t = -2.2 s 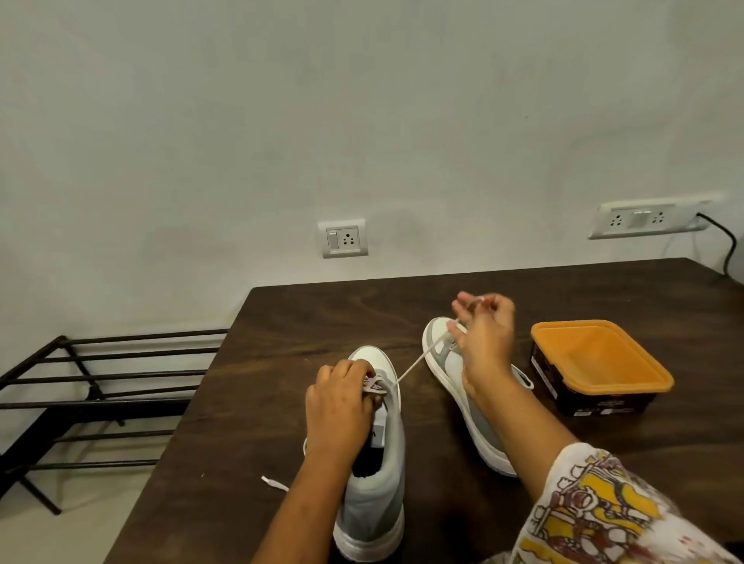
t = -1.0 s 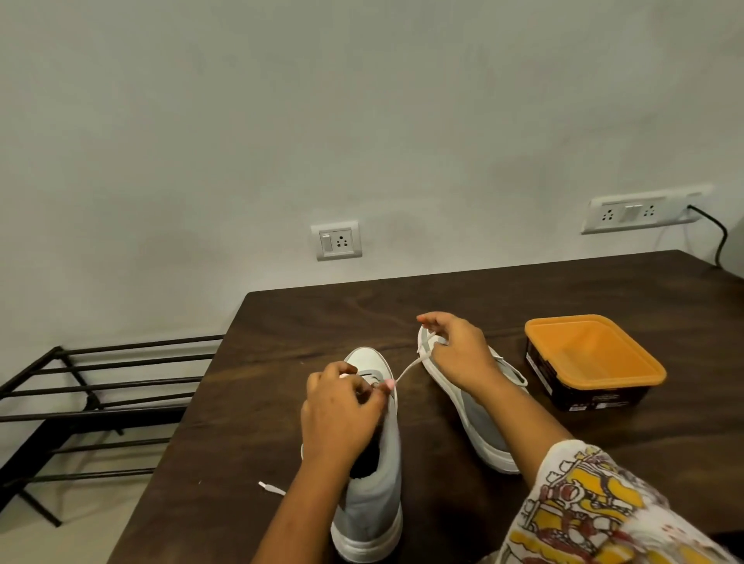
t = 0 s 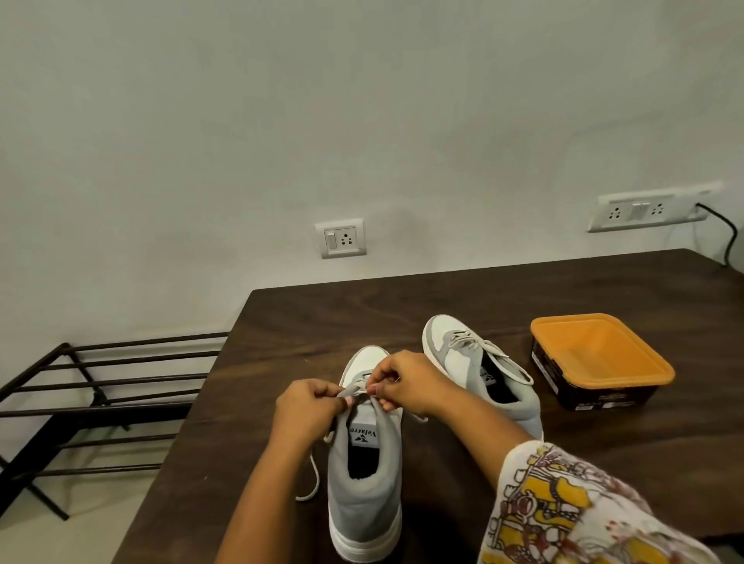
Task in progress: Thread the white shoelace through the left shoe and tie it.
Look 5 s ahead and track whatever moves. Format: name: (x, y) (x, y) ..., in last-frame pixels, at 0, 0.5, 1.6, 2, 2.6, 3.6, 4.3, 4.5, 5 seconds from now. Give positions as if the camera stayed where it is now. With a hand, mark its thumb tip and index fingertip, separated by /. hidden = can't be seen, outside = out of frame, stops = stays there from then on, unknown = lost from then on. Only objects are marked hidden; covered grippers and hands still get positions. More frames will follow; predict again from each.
white shoelace: (359, 391) (342, 397) (337, 394) (335, 404) (362, 389) (341, 389) (364, 383) (368, 384) (379, 385)
left hand: (348, 402)/(351, 400) (339, 404)/(350, 404) (252, 373)/(257, 355) (212, 384)/(219, 374) (339, 406)/(350, 411) (298, 359)/(304, 357) (344, 374)/(361, 371) (355, 375)/(362, 374) (382, 381)/(385, 373)
right hand: (370, 385)/(367, 388) (357, 383)/(357, 390) (362, 398)/(345, 392) (364, 405)/(358, 385) (365, 409)/(369, 375) (379, 343)/(375, 361) (373, 370)/(374, 372) (370, 412)/(385, 398) (389, 408)/(385, 403)

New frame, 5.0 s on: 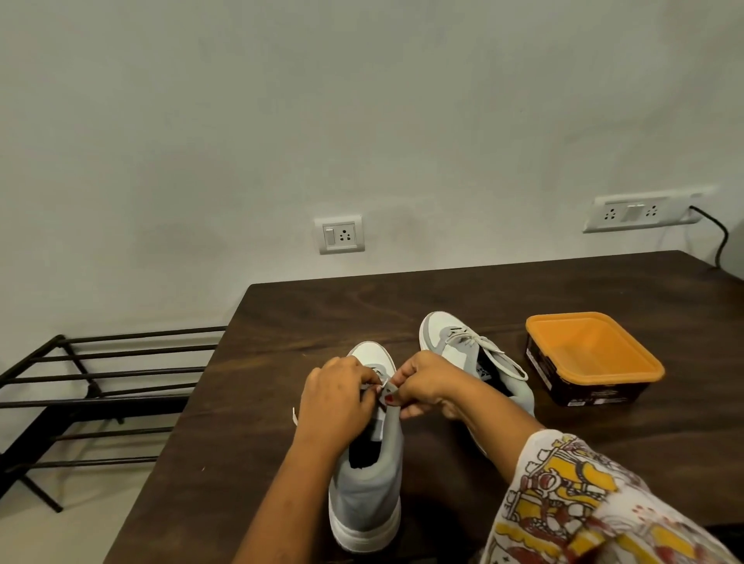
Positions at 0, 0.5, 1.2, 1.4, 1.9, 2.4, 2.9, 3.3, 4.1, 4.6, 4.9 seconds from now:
left hand: (379, 374)/(383, 367) (382, 376)/(381, 368) (386, 378)/(379, 375) (384, 379)/(378, 375) (377, 384)/(377, 379) (378, 381)/(377, 380) (369, 383)/(369, 371) (372, 396)/(338, 365) (338, 401)/(344, 388) (322, 375)/(340, 378) (336, 378)/(350, 370)
right hand: (386, 402)/(382, 397) (384, 403)/(384, 397) (383, 402)/(384, 395) (383, 402)/(384, 395) (387, 402)/(382, 395) (387, 392)/(381, 395) (410, 370)/(398, 375) (422, 313)/(414, 307) (415, 373)/(411, 386) (424, 363)/(422, 380) (397, 341)/(393, 357)

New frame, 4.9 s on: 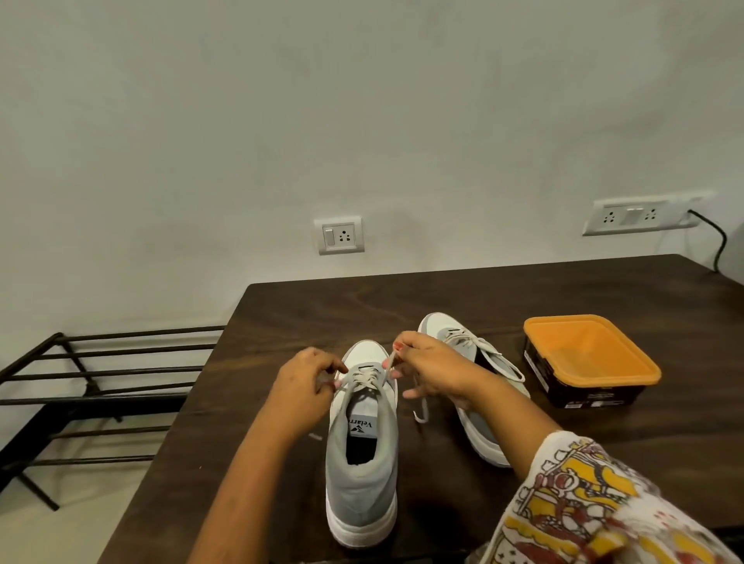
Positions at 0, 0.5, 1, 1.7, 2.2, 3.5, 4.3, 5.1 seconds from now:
white shoelace: (366, 379) (366, 380) (366, 376) (350, 357) (337, 338) (350, 352) (345, 353) (370, 375)
left hand: (334, 378)/(348, 370) (321, 392)/(354, 387) (317, 381)/(350, 377) (335, 321)/(351, 325) (312, 322)/(328, 332) (323, 321)/(336, 330) (311, 326)/(320, 328) (287, 406)/(296, 424)
right hand: (395, 342)/(391, 357) (432, 350)/(421, 359) (442, 347)/(432, 357) (358, 336)/(332, 311) (344, 345)/(337, 352) (363, 372)/(351, 333) (354, 367)/(340, 360) (445, 348)/(443, 349)

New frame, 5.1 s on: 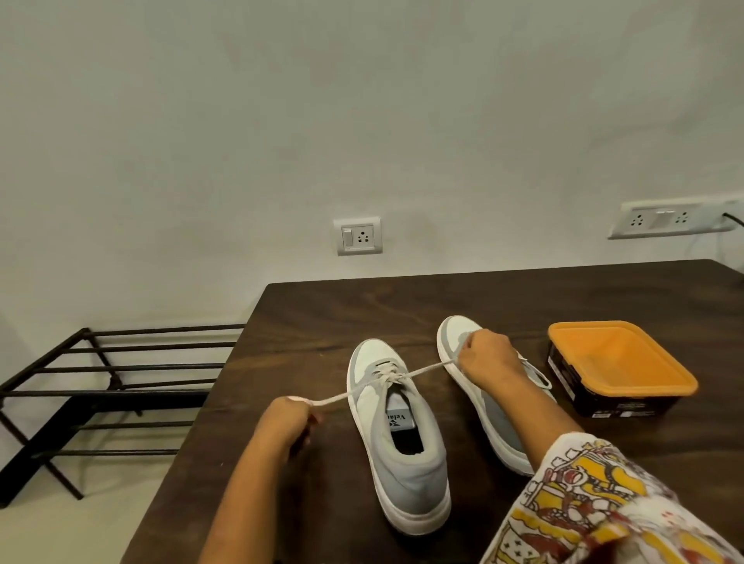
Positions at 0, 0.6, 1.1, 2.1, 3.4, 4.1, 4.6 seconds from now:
left hand: (308, 406)/(316, 424) (373, 381)/(382, 384) (364, 378)/(376, 384) (370, 353)/(388, 358) (399, 370)/(391, 366) (393, 362)/(388, 365) (390, 362)/(387, 366)
right hand: (468, 352)/(465, 353) (398, 379)/(401, 382) (419, 374)/(420, 381) (405, 343)/(399, 360) (398, 366)/(388, 364) (402, 365)/(390, 368) (385, 397)/(388, 390)

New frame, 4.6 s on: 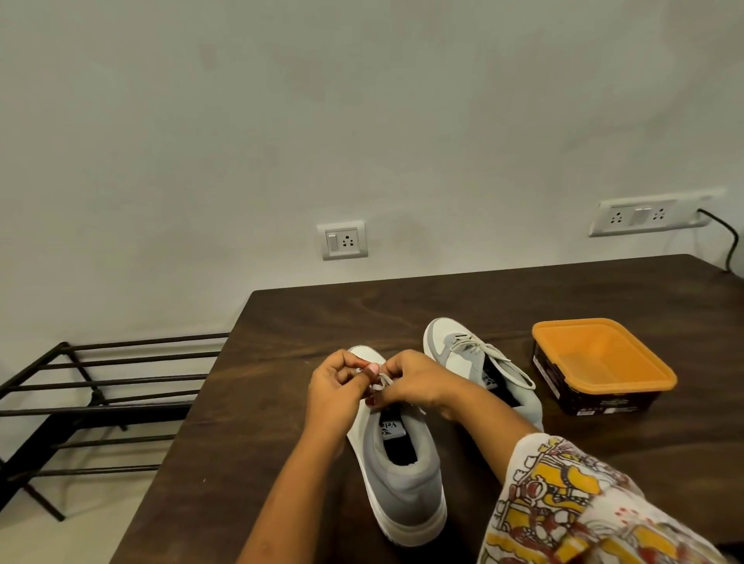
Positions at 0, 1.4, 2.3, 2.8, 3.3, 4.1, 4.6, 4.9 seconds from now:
grey and white sneaker: (396, 447) (396, 447) (396, 447) (393, 444) (391, 412) (415, 502) (389, 407) (381, 363)
grey and white sneaker: (487, 378) (487, 378) (487, 378) (489, 399) (465, 399) (511, 512) (463, 404) (442, 353)
white shoelace: (379, 379) (381, 385) (381, 384) (390, 383) (392, 371) (407, 433) (390, 363) (380, 325)
left hand: (373, 368)/(369, 373) (342, 387)/(355, 393) (344, 375)/(353, 368) (432, 406)/(397, 387) (430, 439)/(412, 387) (393, 480)/(398, 438) (422, 482)/(396, 416) (400, 395)/(383, 390)
right hand: (369, 404)/(372, 396) (420, 361)/(414, 378) (419, 351)/(404, 359) (489, 389)/(496, 379) (469, 419)/(466, 397) (507, 445)/(485, 421) (438, 436)/(439, 383) (419, 391)/(416, 382)

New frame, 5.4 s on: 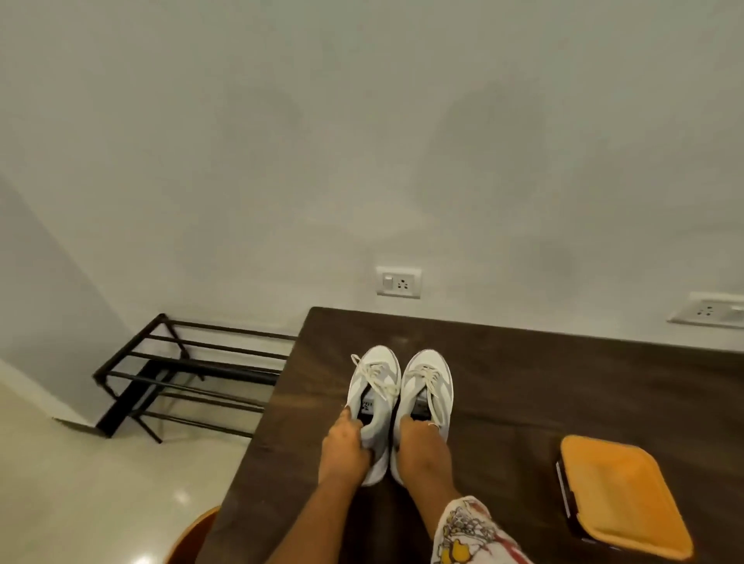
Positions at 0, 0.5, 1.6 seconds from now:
grey and white sneaker: (372, 409) (232, 356) (231, 357)
grey and white sneaker: (423, 413) (271, 344) (255, 349)
white shoelace: (372, 374) (225, 319) (229, 334)
left hand: (366, 445)/(360, 433) (231, 391)/(220, 380) (223, 374)/(222, 373)
right hand: (406, 431)/(404, 426) (260, 368)/(260, 359) (236, 382)/(238, 372)

